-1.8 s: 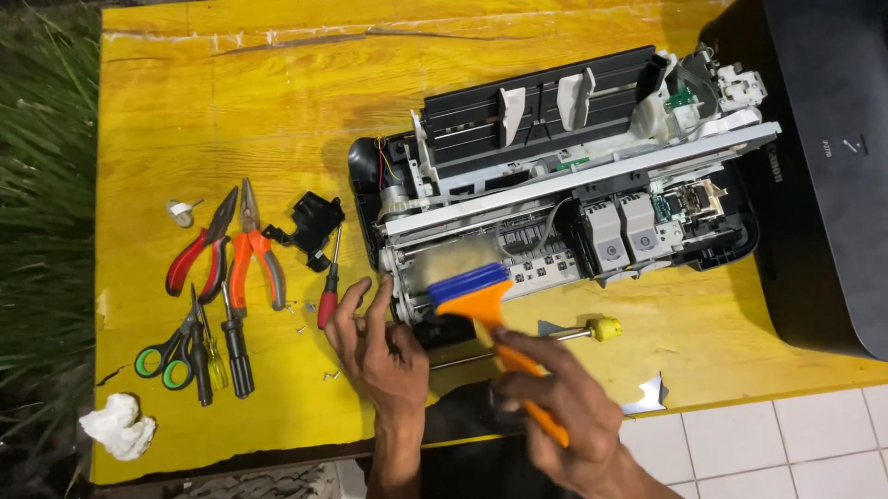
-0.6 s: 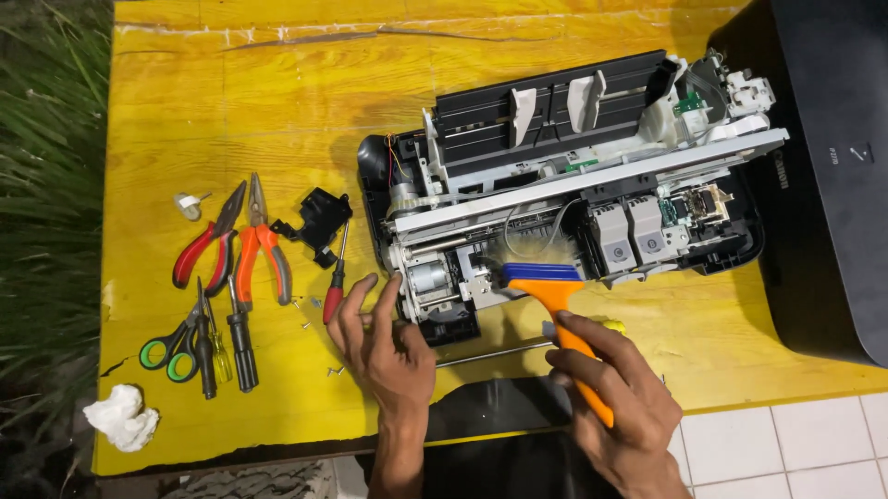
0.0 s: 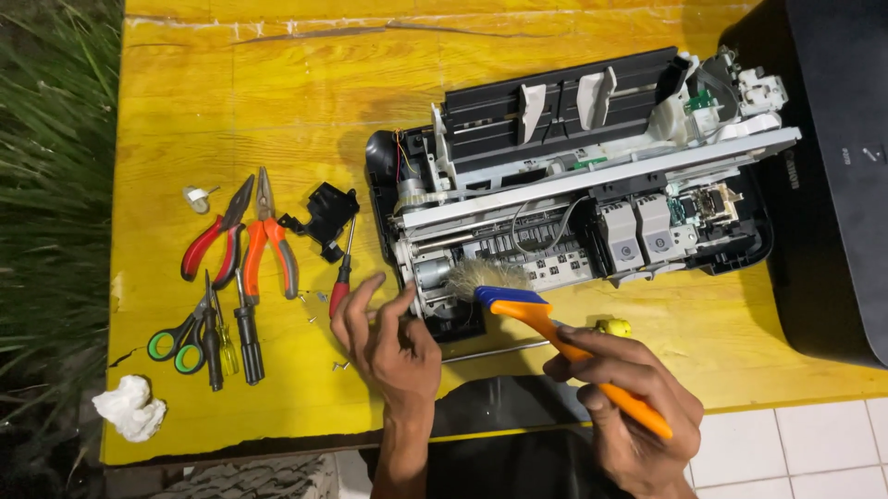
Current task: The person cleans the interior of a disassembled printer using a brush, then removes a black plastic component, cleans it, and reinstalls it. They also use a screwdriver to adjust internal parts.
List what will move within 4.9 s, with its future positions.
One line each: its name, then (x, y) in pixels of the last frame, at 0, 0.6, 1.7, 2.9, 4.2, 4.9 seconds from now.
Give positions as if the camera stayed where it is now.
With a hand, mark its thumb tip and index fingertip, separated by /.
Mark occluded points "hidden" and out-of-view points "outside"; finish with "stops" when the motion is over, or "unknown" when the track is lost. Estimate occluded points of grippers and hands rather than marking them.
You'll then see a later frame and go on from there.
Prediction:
orange-handled paintbrush: (534, 317) (491, 283) (402, 253) (389, 259) (361, 273) (345, 235)
left hand: (401, 314)/(411, 292) (402, 321)/(405, 277) (382, 321)/(364, 286) (391, 301)/(368, 287) (364, 321)/(338, 313) (342, 352)/(319, 313)
right hand: (591, 395)/(581, 373) (552, 364)/(532, 330) (386, 246)/(376, 227) (386, 223)/(392, 203) (334, 357)/(340, 344) (318, 290)/(306, 279)

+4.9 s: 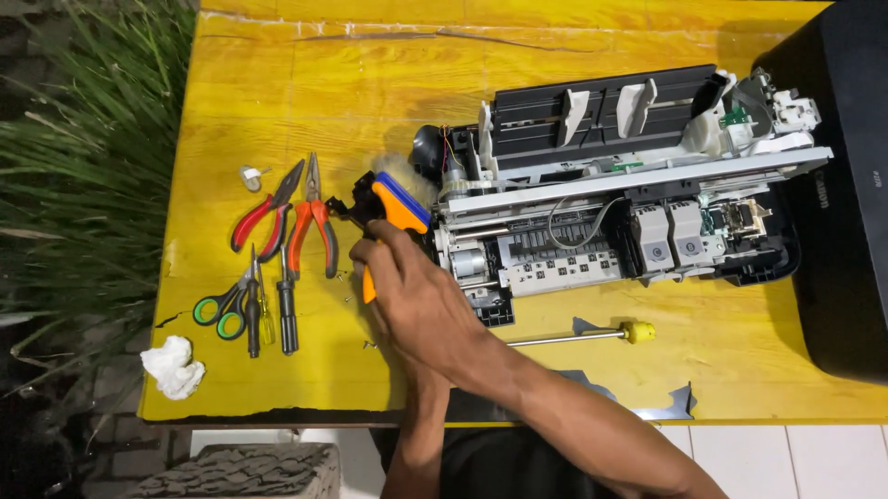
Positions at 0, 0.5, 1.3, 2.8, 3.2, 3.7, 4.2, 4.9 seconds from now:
orange-handled paintbrush: (395, 215) (380, 237) (420, 310) (523, 370) (530, 292) (500, 259) (512, 257) (520, 267)
small black plastic cover: (361, 205) (347, 238) (363, 239) stops
left hand: (378, 329)/(358, 292) (412, 281)/(407, 263) (439, 293)/(403, 283) (426, 301)/(426, 261) (426, 299)/(438, 265) (422, 299)/(433, 273) (424, 301)/(438, 265) (425, 302)/(446, 271)
right hand: (367, 264)/(357, 252) (368, 288)/(360, 273) (418, 399)/(413, 378) (521, 453)/(511, 426) (560, 322)/(549, 304) (513, 222)/(507, 203) (541, 191)/(534, 166) (534, 205)/(534, 184)

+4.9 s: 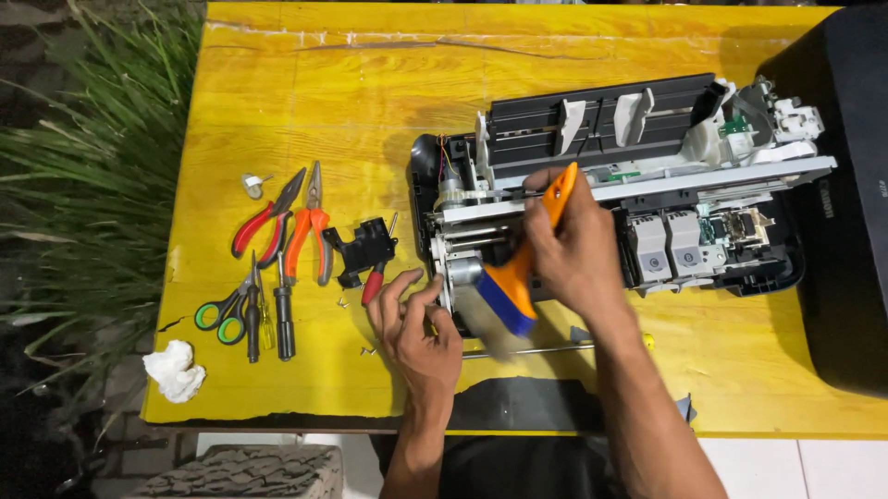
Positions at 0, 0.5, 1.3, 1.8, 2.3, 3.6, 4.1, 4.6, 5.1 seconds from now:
orange-handled paintbrush: (518, 273) (503, 256) (513, 297) (477, 334) (463, 375) (514, 350) (485, 352) (470, 377) (504, 363)
left hand: (423, 307)/(444, 276) (424, 311)/(445, 275) (426, 312)/(437, 266) (418, 313)/(432, 272) (384, 315)/(389, 290) (361, 327)/(377, 295) stops
right hand: (531, 212)/(532, 191) (529, 205)/(529, 186) (529, 249)/(522, 232) (462, 349)/(461, 325) (476, 355)/(458, 360) (575, 367)/(568, 364) (567, 403)/(533, 411) (502, 484)/(480, 446) (567, 429)/(567, 414)

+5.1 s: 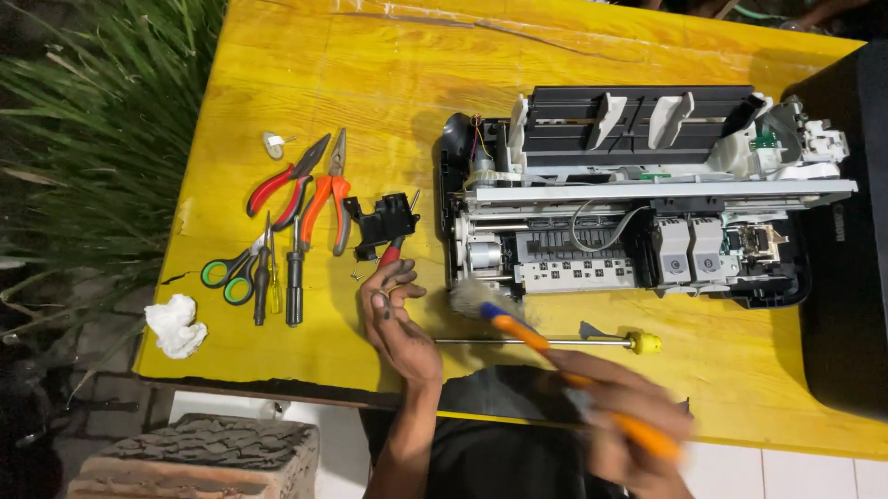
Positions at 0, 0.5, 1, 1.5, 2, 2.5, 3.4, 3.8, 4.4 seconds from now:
orange-handled paintbrush: (534, 341) (504, 340) (481, 318) (484, 326) (515, 295) (551, 305) (592, 353) (557, 368) (607, 370)
left hand: (377, 300)/(397, 268) (371, 304)/(393, 264) (366, 305)/(386, 262) (373, 299)/(392, 262) (383, 295)/(404, 266) (424, 282)/(441, 257) (461, 273)/(448, 256) (458, 272)/(452, 257) (408, 307)/(414, 294)
right hand: (596, 410)/(595, 396) (555, 385)/(535, 390) (519, 350)/(514, 338) (510, 359)/(496, 352) (559, 320)/(542, 321) (609, 349)/(581, 347) (651, 378)/(632, 354) (609, 400)/(590, 383) (681, 354)/(696, 331)

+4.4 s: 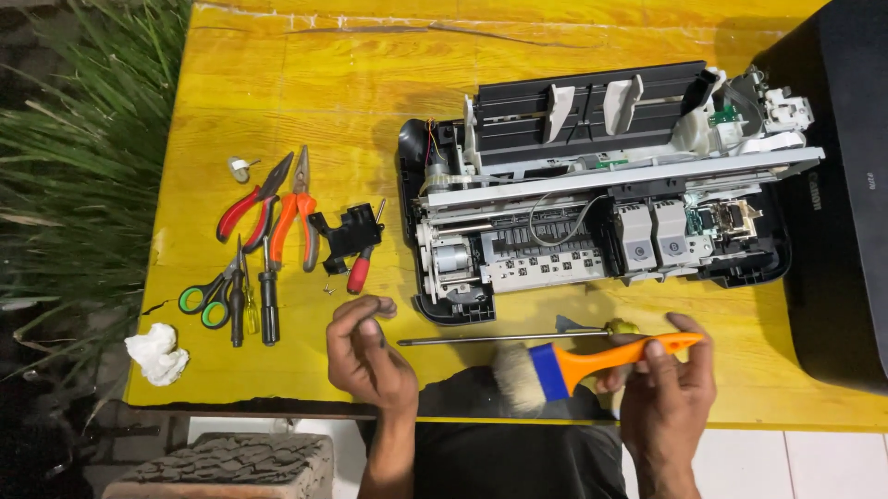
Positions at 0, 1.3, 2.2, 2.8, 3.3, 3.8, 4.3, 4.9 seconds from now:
orange-handled paintbrush: (583, 366) (251, 249) (270, 234) stops
small black plastic cover: (350, 234) (350, 234) (349, 227) (349, 212) stops
grey ink cartridge carriage: (651, 233) (651, 233) (651, 233) (651, 233) (651, 233) (651, 233) (651, 233) (607, 243)
left hand: (367, 322)/(374, 308) (261, 269)/(256, 276) (335, 261)/(332, 241) (343, 269)/(343, 253) (330, 271)/(330, 270) (370, 273)/(360, 252) (444, 289)/(429, 266) (445, 288)/(432, 263)
right hand: (651, 344)/(668, 319) (409, 374)/(407, 361) (510, 336)/(507, 318) (510, 339)/(506, 319) (507, 337)/(504, 319) (510, 337)/(507, 323) (631, 287)/(728, 261) (574, 288)/(638, 251)

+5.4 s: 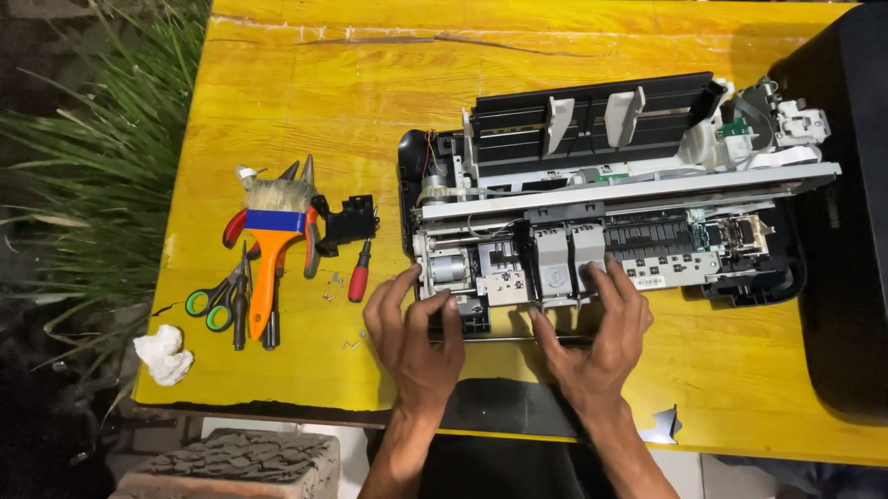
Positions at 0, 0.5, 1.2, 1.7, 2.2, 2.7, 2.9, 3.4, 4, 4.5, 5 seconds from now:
grey ink cartridge carriage: (569, 261) (569, 257) (572, 256) (572, 256) (572, 256) (572, 256) (572, 256) (569, 259) (583, 258) (596, 259) (589, 256)
left hand: (449, 296)/(441, 295) (475, 294)/(459, 289) (528, 276)/(522, 276) (582, 278)/(578, 215) (545, 251)/(530, 206) (610, 272)/(591, 209) (587, 265)/(555, 214) (550, 324)/(544, 281) (550, 350)/(551, 292) (547, 346)/(540, 302) (339, 259)/(332, 232)
right hand: (532, 307)/(595, 270) (545, 336)/(581, 296) (578, 312)/(629, 266) (574, 312)/(625, 259) (576, 313)/(617, 262) (576, 315)/(613, 264) (572, 312)/(614, 265) (568, 312)/(605, 268) (553, 314)/(609, 270) (571, 300)/(622, 274) (558, 329)/(612, 299)

